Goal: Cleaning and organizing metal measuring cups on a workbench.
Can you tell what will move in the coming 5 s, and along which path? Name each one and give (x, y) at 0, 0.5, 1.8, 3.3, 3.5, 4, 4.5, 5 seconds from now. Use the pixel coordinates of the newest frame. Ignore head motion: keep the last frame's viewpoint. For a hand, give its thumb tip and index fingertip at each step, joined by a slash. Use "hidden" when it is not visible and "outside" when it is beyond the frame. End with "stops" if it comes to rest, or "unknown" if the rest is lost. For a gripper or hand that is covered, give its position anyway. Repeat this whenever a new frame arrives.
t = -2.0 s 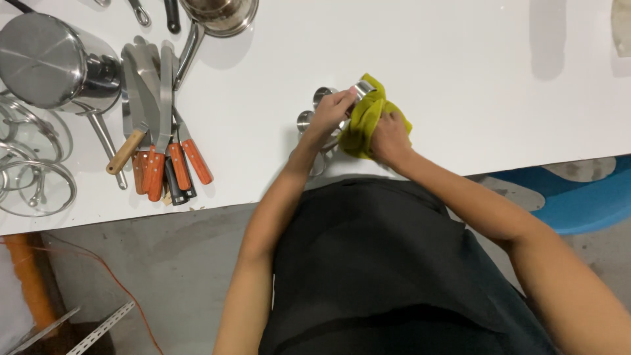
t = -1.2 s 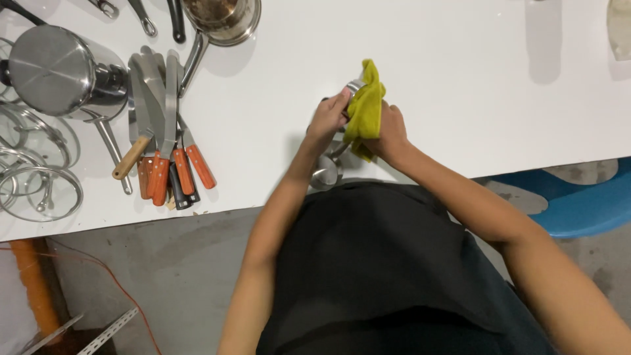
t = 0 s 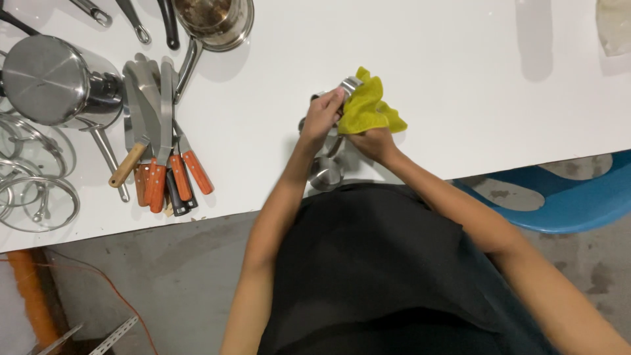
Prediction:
set of steel measuring cups on a ring: (333, 126) (336, 129) (328, 129) (322, 127) (322, 127) (325, 129) (310, 125) (320, 125)
yellow-green cloth: (369, 107) (371, 101) (367, 106) (365, 138) (367, 136) (362, 132) (387, 128) (387, 131)
left hand: (341, 89)/(352, 94) (343, 88)/(358, 97) (332, 94)/(347, 109) (364, 104)/(339, 103) (353, 99)/(341, 112) (352, 100)/(339, 118) (334, 96)/(327, 112) (362, 132)/(350, 99)
right hand: (344, 126)/(343, 114) (351, 118)/(348, 107) (355, 127)/(352, 127) (368, 105)/(355, 109) (369, 118)/(357, 132) (362, 97)/(345, 103) (414, 96)/(377, 101) (417, 107)/(382, 100)

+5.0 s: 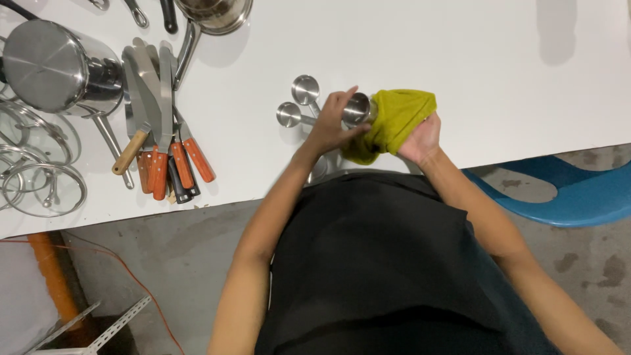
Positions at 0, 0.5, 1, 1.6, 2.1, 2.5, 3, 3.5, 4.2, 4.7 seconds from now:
set of steel measuring cups on a ring: (323, 116) (316, 112) (317, 118) (324, 110) (319, 111) (323, 115) (322, 111) (315, 112) (306, 123) (314, 126)
yellow-green cloth: (392, 122) (379, 114) (358, 104) (372, 111) (440, 91) (463, 97) (440, 97) stops
left hand: (366, 123)/(354, 89) (348, 111)/(341, 73) (349, 114)/(341, 82) (367, 115)/(360, 113) (365, 115)/(358, 117) (333, 110)/(334, 110) (302, 118)/(308, 120) (307, 112)/(306, 111) (313, 118)/(314, 115) (326, 124)/(317, 115)
right hand: (423, 97)/(387, 90) (404, 94)/(378, 89) (357, 95)/(345, 89) (367, 81)/(351, 94) (481, 63)/(464, 59) (480, 103)/(483, 97) (371, 131)/(369, 136) (336, 146)/(342, 134) (330, 124)/(313, 103) (316, 109)/(316, 107)

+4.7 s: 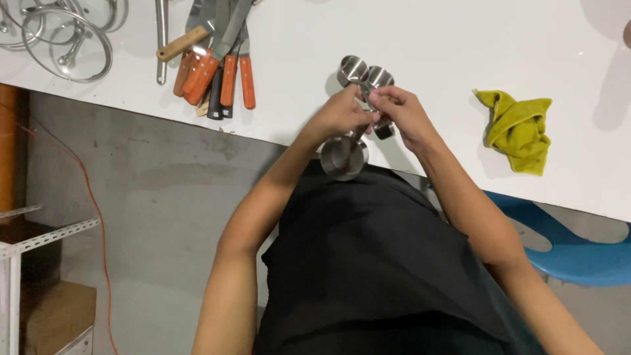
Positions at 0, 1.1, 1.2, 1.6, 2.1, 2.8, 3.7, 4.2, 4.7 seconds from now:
set of steel measuring cups on a ring: (360, 113) (379, 94) (377, 94) (349, 83) (316, 66) (353, 83) (367, 99) (373, 112) (351, 79)
left hand: (378, 115)/(369, 104) (334, 81)/(356, 91) (328, 79)/(351, 86) (299, 45)/(328, 67) outside/(317, 60) (340, 95)/(346, 63) (370, 107)/(379, 86) (363, 107)/(368, 97) (359, 73)/(356, 68)
right hand: (374, 97)/(371, 96) (405, 60)/(402, 72) (403, 64)/(404, 80) (384, 62)/(374, 86) (347, 97)/(344, 82) (366, 80)/(353, 81) (409, 89)/(403, 89) (424, 61)/(424, 46) (359, 114)/(383, 100)

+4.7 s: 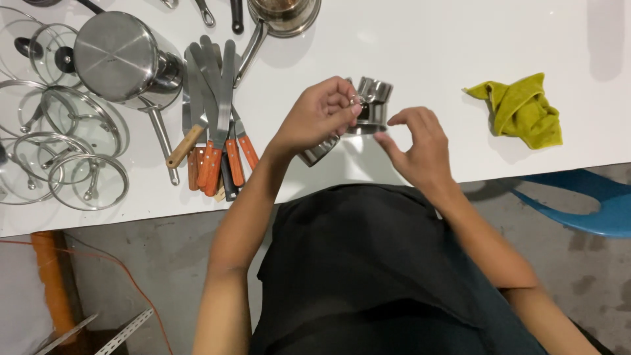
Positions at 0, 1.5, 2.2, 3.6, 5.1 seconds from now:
set of steel measuring cups on a ring: (353, 116) (359, 102) (370, 97) (397, 85) (407, 81)
left hand: (360, 111)/(356, 107) (325, 81)/(335, 88) (295, 118)/(326, 93) (428, 117)/(395, 43) (279, 76)/(287, 58)
right hand: (371, 144)/(389, 125) (394, 122)/(411, 49) (414, 112)/(438, 44) (381, 116)/(432, 47) (428, 110)/(482, 49)

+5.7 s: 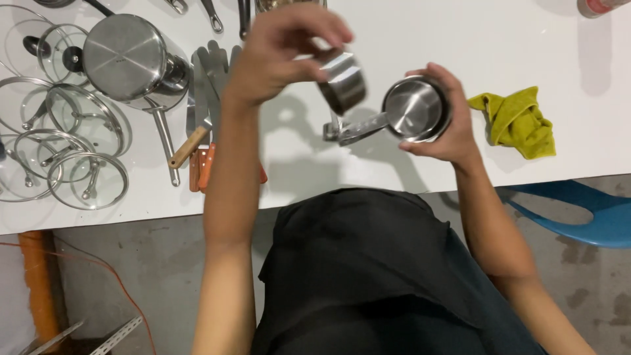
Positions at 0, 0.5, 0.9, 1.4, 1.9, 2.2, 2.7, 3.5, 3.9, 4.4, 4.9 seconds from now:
set of steel measuring cups on a ring: (389, 106) (391, 118) (412, 105) (421, 108) (390, 112) (391, 112) (388, 108) (387, 107) (389, 111) (384, 118) (387, 118)
left hand: (331, 75)/(333, 39) (386, 83)/(386, 66) (339, 140)/(357, 92) (303, 98)/(300, 72) (312, 52)/(324, 31) (321, 54)/(353, 21) (269, 48)/(275, 40) (290, 79)/(339, 89) (349, 122)/(342, 107) (349, 127)/(341, 114) (340, 133)/(348, 114)
right hand: (399, 148)/(430, 69) (382, 152)/(403, 87) (406, 134)/(437, 90) (430, 140)/(468, 93) (392, 153)/(423, 110) (398, 150)/(428, 104) (395, 143)/(431, 118) (399, 142)/(437, 115) (408, 145)/(441, 116) (402, 146)/(431, 122) (404, 149)/(430, 116)

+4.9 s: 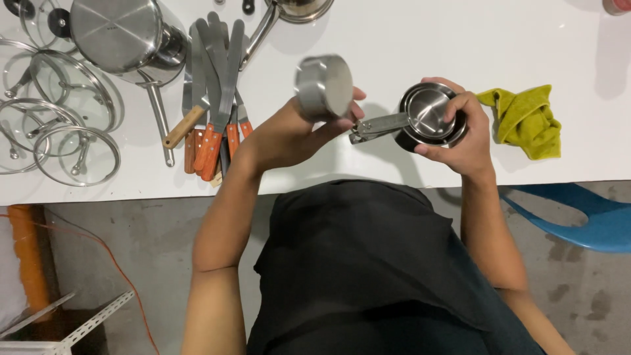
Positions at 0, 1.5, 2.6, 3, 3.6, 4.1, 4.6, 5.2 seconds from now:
set of steel measuring cups on a ring: (402, 114) (402, 122) (215, 155) (202, 147) (275, 73) (278, 68) (274, 66) (236, 73)
left hand: (352, 128)/(362, 108) (340, 140)/(338, 131) (222, 177)/(212, 168) (204, 169)/(195, 162) (279, 96)/(272, 92) (284, 98)/(268, 86) (279, 92)/(265, 90) (286, 142)/(273, 129)
right hand: (416, 147)/(447, 115) (387, 153)/(422, 75) (234, 179)/(211, 122) (264, 172)/(263, 155) (369, 206)/(375, 205) (394, 209)/(397, 212) (406, 203)/(408, 207) (452, 135)/(499, 124)

